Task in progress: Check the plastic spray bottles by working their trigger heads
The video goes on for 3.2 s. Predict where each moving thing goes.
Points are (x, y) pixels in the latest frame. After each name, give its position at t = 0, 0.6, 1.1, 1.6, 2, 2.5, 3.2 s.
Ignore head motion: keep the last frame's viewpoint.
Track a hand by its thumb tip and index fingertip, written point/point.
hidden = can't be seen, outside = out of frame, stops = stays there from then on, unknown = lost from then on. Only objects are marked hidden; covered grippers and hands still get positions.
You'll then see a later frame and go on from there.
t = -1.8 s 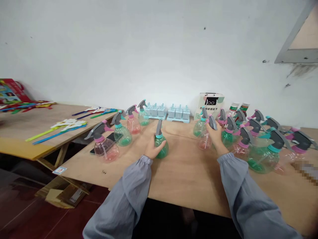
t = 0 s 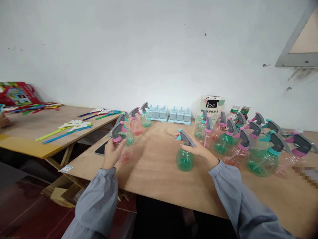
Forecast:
green spray bottle: (185, 155) (184, 156) (184, 156) (185, 155) (184, 153) (185, 151) (211, 154)
pink spray bottle: (122, 147) (160, 142) stops
left hand: (126, 140)/(121, 141) (165, 138)/(159, 134) (165, 140)/(160, 134) stops
right hand: (179, 146)/(175, 135) (186, 136)/(177, 129) (187, 137)/(182, 132) (188, 135)/(185, 132) (188, 134)/(187, 132) (189, 135)/(187, 136) (211, 138)/(220, 130)

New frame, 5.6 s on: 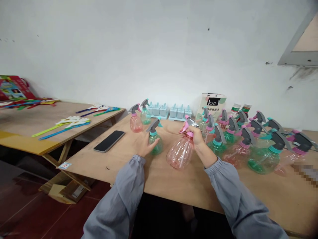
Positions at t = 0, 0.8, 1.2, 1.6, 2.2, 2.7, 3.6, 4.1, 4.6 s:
pink spray bottle: (182, 149) (181, 148) (181, 148) (182, 144) (179, 134) (188, 121) (187, 118) stops
green spray bottle: (155, 141) (155, 142) (156, 141) (156, 141) (156, 142) (156, 141) (176, 144) (175, 144) hidden
pink spray bottle: (136, 121) (136, 121) (136, 121) (136, 121) (136, 121) (136, 121) (136, 121) (145, 129) (153, 137)
left hand: (159, 139)/(155, 131) (158, 138)/(155, 131) (158, 138)/(155, 132) (158, 138)/(156, 131) (159, 138)/(156, 132) (159, 138)/(157, 132) (151, 130)/(149, 122) unknown

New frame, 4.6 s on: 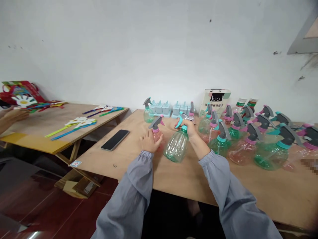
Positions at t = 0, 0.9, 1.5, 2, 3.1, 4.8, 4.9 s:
green spray bottle: hidden hidden (175, 140) (186, 135) (191, 122) stops
pink spray bottle: (157, 135) (157, 135) (157, 135) (157, 136) (175, 143) (179, 146) (179, 146)
green spray bottle: (149, 113) (149, 113) (149, 113) (149, 113) (149, 113) (159, 138) (158, 138)
left hand: (161, 135)/(154, 131) (160, 135)/(155, 130) (160, 135)/(154, 129) (160, 135)/(155, 131) (166, 140)/(165, 133) (162, 134)/(157, 129) (162, 134)/(157, 129)

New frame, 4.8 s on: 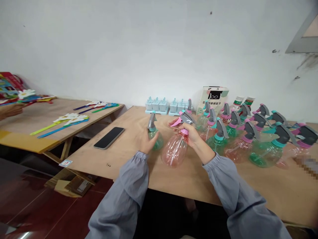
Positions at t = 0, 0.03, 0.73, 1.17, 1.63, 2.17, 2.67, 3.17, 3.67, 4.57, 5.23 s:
pink spray bottle: (176, 145) (176, 145) (176, 153) (175, 153) (181, 154) (189, 152) stops
green spray bottle: (155, 136) (154, 136) (154, 137) (155, 136) (155, 137) (156, 142) (157, 150) (157, 155) (159, 154) (151, 144) (146, 120)
right hand: (179, 128)/(177, 125) (179, 128)/(177, 125) (177, 131)/(179, 132) (176, 132)/(174, 131) (180, 137)/(178, 136) (185, 142)/(188, 133) (187, 143)/(190, 134) (186, 144)/(189, 135) (187, 143)/(189, 135) (185, 144)/(192, 133) (186, 155)/(191, 144)

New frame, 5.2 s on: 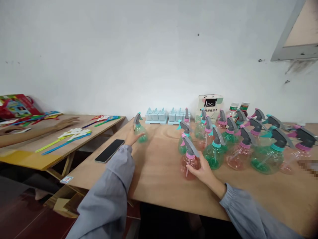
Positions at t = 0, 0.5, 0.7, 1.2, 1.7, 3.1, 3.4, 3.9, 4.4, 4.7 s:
pink spray bottle: (189, 163) (188, 161) (186, 163) (175, 160) (174, 168) (172, 165) (170, 160) (131, 151) (129, 139) (132, 131)
green spray bottle: (145, 131) (142, 121) stops
right hand: (186, 164)/(190, 153) (181, 170)/(188, 152) (183, 168)/(188, 154) (180, 164)/(185, 150) (188, 146)/(197, 137) (185, 148)/(192, 139) (184, 148)/(192, 139) (181, 150)/(192, 139) (180, 152)/(191, 141) (180, 153)/(190, 141)

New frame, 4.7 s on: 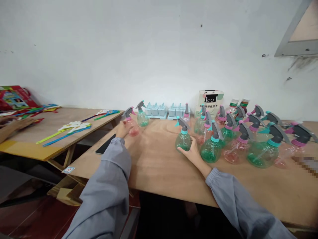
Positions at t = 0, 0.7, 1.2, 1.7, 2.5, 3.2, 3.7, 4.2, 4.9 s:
pink spray bottle: (186, 116) (186, 116) (185, 123) (184, 122) (187, 141) stops
green spray bottle: (183, 139) (178, 142) (162, 146) (160, 149) (168, 155) (166, 152) (165, 152) (128, 142) (124, 132)
left hand: (133, 126)/(127, 123) (176, 136)/(168, 125) (162, 130)/(161, 126) (157, 134)/(158, 128) (162, 138)/(164, 135) (159, 135)/(160, 132) (158, 135)/(159, 133) (132, 126)/(129, 125) (127, 117)/(123, 118)
right hand: (179, 147)/(189, 136) (171, 152)/(183, 140) (179, 127)/(189, 124) (179, 127)/(189, 122) (182, 147)/(193, 137) stops

